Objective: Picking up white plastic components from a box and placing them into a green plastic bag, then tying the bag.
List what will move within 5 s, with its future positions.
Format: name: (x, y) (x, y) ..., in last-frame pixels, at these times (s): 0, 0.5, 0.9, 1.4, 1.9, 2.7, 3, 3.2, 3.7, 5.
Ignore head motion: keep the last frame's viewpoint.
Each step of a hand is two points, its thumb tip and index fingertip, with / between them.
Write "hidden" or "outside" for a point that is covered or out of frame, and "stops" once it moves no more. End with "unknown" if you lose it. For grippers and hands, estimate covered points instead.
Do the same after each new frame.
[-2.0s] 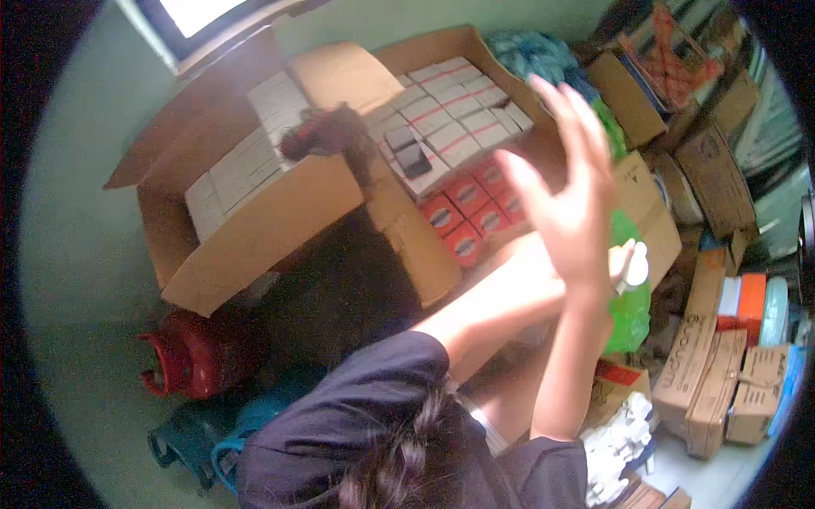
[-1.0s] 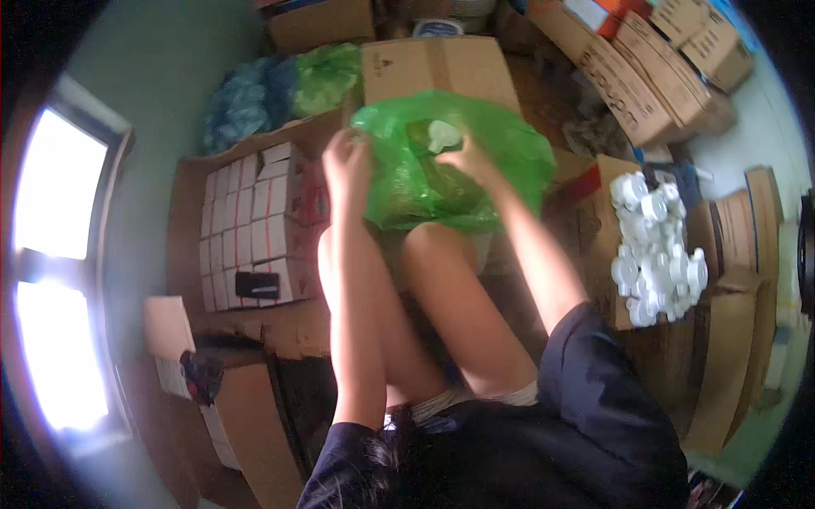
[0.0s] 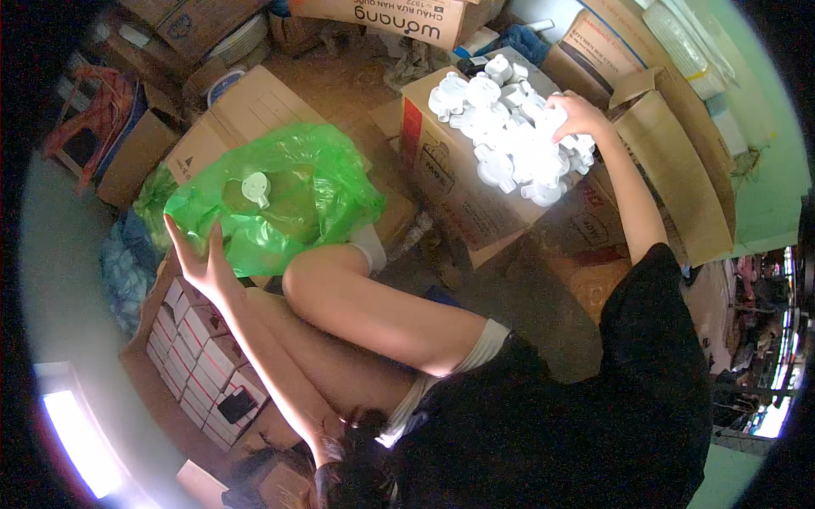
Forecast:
green plastic bag: (275, 200) (271, 204) (250, 217) (250, 205) (272, 203) (270, 202) (250, 213) (243, 222) (244, 218) (266, 205)
white plastic components: (560, 117) (571, 91) (326, 176) (260, 182) (276, 180) stops
white plastic components: hidden hidden hidden hidden (578, 133) (543, 142) (442, 147) (263, 214) (211, 218) (224, 202)
left hand: (212, 227)/(166, 218) (209, 235)/(166, 225) (189, 246)/(156, 230) (187, 238)/(160, 224) (183, 249)/(162, 232) (193, 239)/(168, 223) (191, 240)/(166, 223) (185, 247)/(161, 231) (178, 248)/(153, 231) (187, 245)/(160, 227)
right hand: (557, 141)/(545, 109) (566, 103)/(566, 75) (338, 188)/(307, 158) (278, 203)/(269, 179) (576, 136)/(573, 105) (538, 154)/(545, 123) (441, 168)/(448, 123) (294, 223)/(292, 174) (238, 221)/(243, 192) (503, 145)/(517, 114)

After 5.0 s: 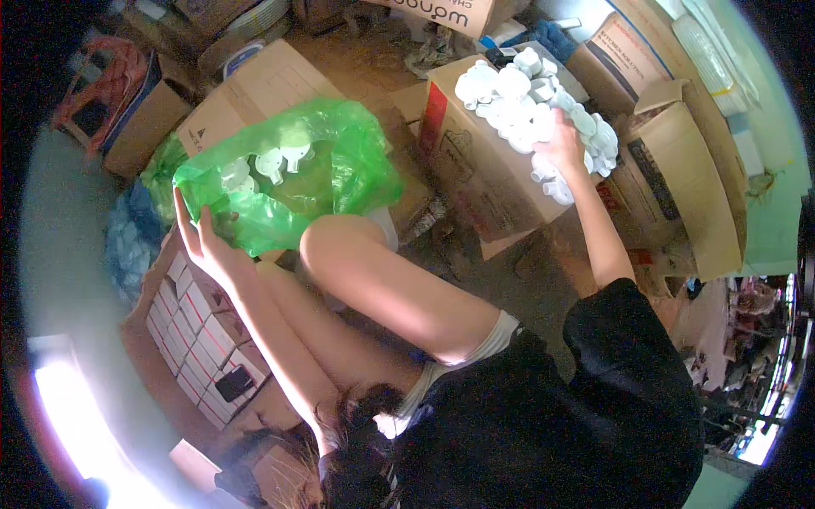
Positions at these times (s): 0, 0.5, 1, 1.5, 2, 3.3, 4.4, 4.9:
green plastic bag: (290, 176) (273, 186) (299, 169) (309, 165) (299, 168) (301, 169) (280, 184) (252, 194)
white plastic components: (544, 132) (398, 146) (275, 185) (283, 186) (283, 186) (283, 186) (283, 186) hidden
white plastic components: hidden hidden (579, 127) (599, 133) (600, 129) hidden hidden hidden
white plastic components: hidden hidden hidden hidden hidden (569, 184) (568, 193) (257, 199)
left hand: (205, 210)/(178, 190) (202, 214)/(176, 192) (215, 212)/(204, 185) (219, 199)/(203, 175) (221, 191)/(198, 169) (220, 194)/(216, 179) (203, 205)/(181, 182) (181, 231)/(156, 214)
right hand: (535, 141)/(553, 112) (395, 168)/(405, 127) (293, 197)/(271, 171) (579, 134)/(607, 113) (590, 135)/(611, 113) (566, 163)/(589, 144) (570, 202)/(581, 176) (271, 214)/(256, 183)

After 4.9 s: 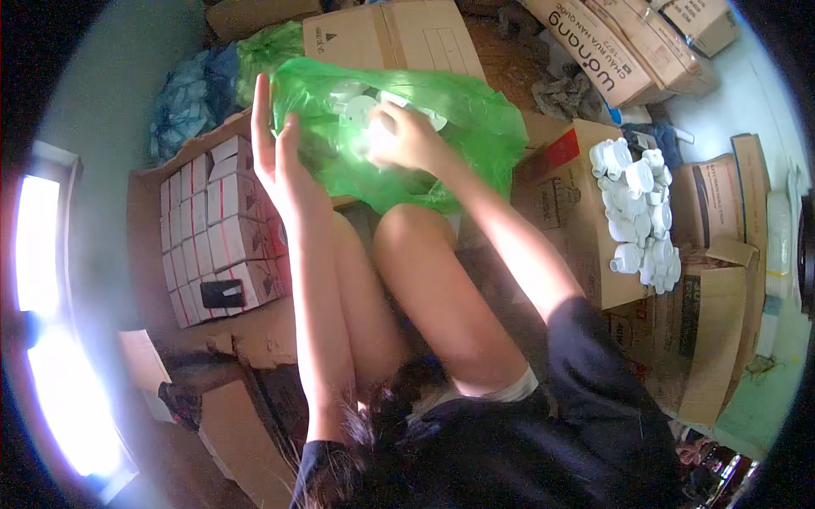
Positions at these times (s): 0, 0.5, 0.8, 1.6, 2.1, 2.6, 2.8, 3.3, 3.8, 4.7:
green plastic bag: (400, 131) (429, 124) (448, 134) (441, 137) (426, 136) (436, 134) (453, 129) (454, 127) (433, 130) (425, 125)
white plastic components: (379, 134) (405, 110) hidden hidden hidden hidden hidden hidden hidden hidden
white plastic components: hidden hidden hidden (640, 193) (454, 154) (451, 141) (451, 141) (451, 141) (451, 141) hidden
white plastic components: hidden hidden hidden hidden hidden hidden (674, 213) (658, 195) (664, 191) (439, 131)
left hand: (290, 119)/(264, 80) (314, 109)/(314, 79) (335, 107)/(343, 84) (340, 110)/(346, 85) (334, 99)/(319, 64) (326, 107)/(327, 86) (349, 98)/(352, 77) (342, 94)/(337, 57) (342, 107)/(344, 83) (307, 102)/(305, 76)
right hand: (374, 155)/(374, 114) (507, 228)/(508, 203) (614, 254)/(643, 252) (629, 198)/(641, 174) (443, 168)/(449, 118) (426, 186)/(446, 123) (596, 201)/(595, 184) (645, 200)/(663, 187) (657, 201)/(679, 185) (423, 139)/(457, 94)

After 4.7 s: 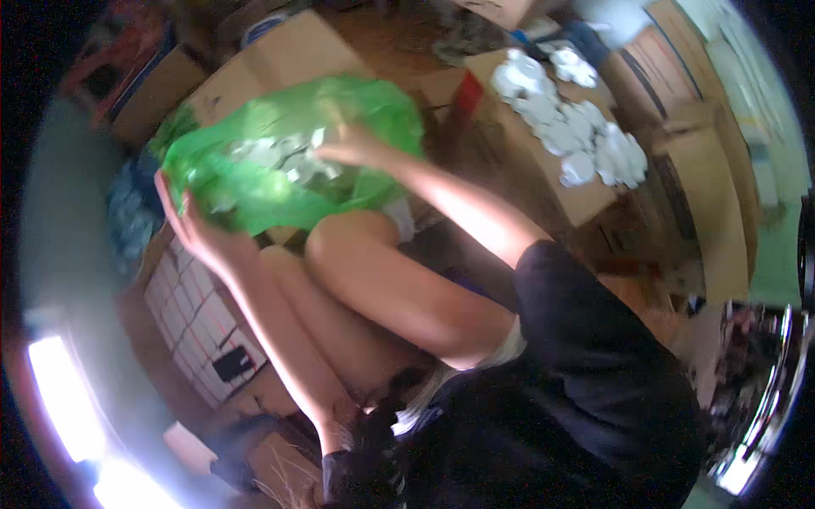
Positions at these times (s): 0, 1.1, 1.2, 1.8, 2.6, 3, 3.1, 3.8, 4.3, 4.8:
green plastic bag: (293, 153) (320, 138) (296, 156) (306, 141) (329, 141) (318, 143) (315, 138) (288, 163) (268, 178) (293, 165)
white plastic components: (318, 146) (367, 148) (367, 148) hidden hidden hidden hidden hidden hidden hidden
white plastic components: hidden (593, 137) (538, 135) (302, 137) hidden hidden hidden hidden hidden hidden
white plastic components: (573, 67) (573, 67) (573, 67) (573, 67) (573, 67) (572, 64) (579, 68) (403, 143) (316, 93) hidden
left hand: (189, 193)/(179, 172) (215, 177)/(205, 156) (203, 188)/(195, 166) (203, 176)/(184, 150) (212, 177)/(192, 155) (206, 171)/(185, 150) (198, 181)/(178, 160) (200, 172)/(177, 148) (177, 197)/(158, 174) (170, 200)/(159, 171)
right hand: (316, 159)/(331, 101) (584, 150)/(584, 119) (538, 155)/(521, 125) (310, 152)/(300, 109) (603, 141)/(619, 114) (574, 67)/(588, 66) (577, 75)/(588, 69) (427, 126)/(392, 95) (316, 84)/(317, 88) (423, 164)/(406, 129)

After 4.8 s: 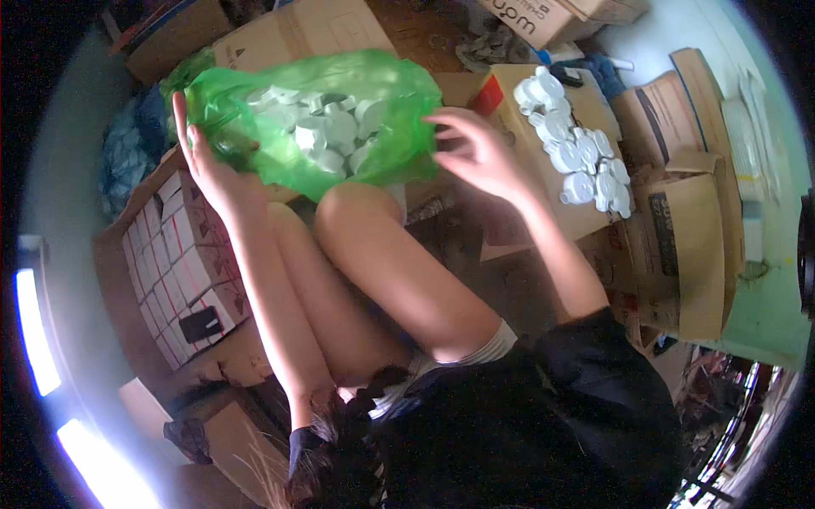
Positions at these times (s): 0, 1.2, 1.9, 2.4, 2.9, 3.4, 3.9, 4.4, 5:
green plastic bag: (316, 125) (313, 125) (350, 98) (304, 123) (312, 120) (292, 131) (311, 114) (334, 118) (318, 122)
white plastic components: (540, 93) (532, 84) (278, 95) hidden hidden hidden hidden hidden hidden
white plastic components: hidden hidden (587, 117) (550, 105) (556, 120) (428, 108) (257, 102) hidden hidden
left hand: (183, 130)/(177, 100) (195, 124)/(182, 101) (201, 122)/(190, 99) (172, 142)/(163, 121) (178, 137)/(169, 115) (169, 146)/(164, 119) (184, 131)/(177, 109) (178, 139)/(169, 113) (184, 143)/(175, 119)
right hand: (438, 153)/(429, 117) (527, 95)/(527, 71) (262, 116)/(248, 91) (544, 90)/(553, 79) (555, 129)/(559, 100) (439, 135)/(427, 88) (256, 121)/(266, 78) (555, 184)/(579, 156) (562, 169)/(566, 142)

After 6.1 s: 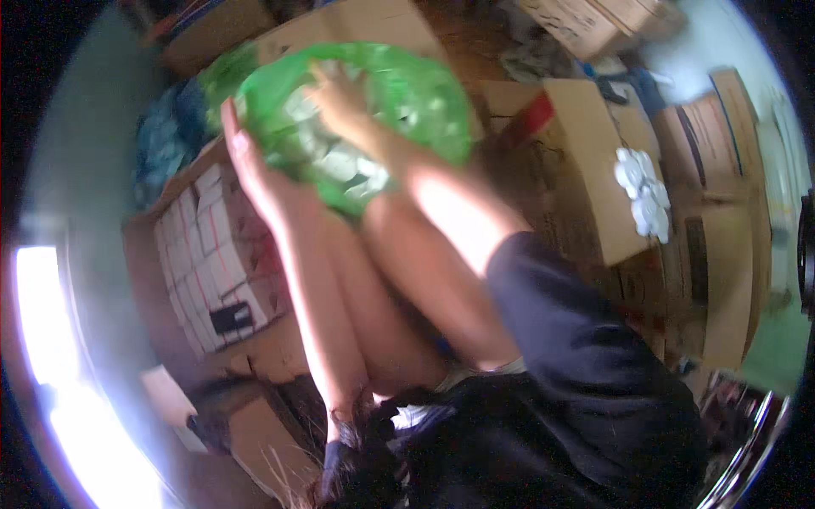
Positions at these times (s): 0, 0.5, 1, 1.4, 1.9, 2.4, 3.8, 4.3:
green plastic bag: (354, 122) (354, 140) (356, 144) (343, 144) (334, 148) (353, 146) (335, 145) (343, 144)
white plastic components: (633, 172) (631, 166) (619, 159) (613, 153) (300, 118) hidden hidden hidden
white plastic components: hidden (648, 198) (648, 198) (648, 198) (648, 198) (648, 198) (314, 169) hidden
left hand: (234, 144)/(226, 115) (214, 161)/(194, 138) (216, 160)/(203, 135) (206, 162)/(206, 131) (203, 164)/(208, 131) (193, 175)/(189, 144) (198, 174)/(195, 144) (196, 167)/(190, 144)
right hand: (317, 113)/(298, 100) (597, 168)/(608, 147) (609, 162)/(617, 146) (603, 162)/(615, 141) (304, 142)/(304, 111) (571, 165)/(580, 139) (318, 180)/(306, 140) (503, 153)/(496, 132)

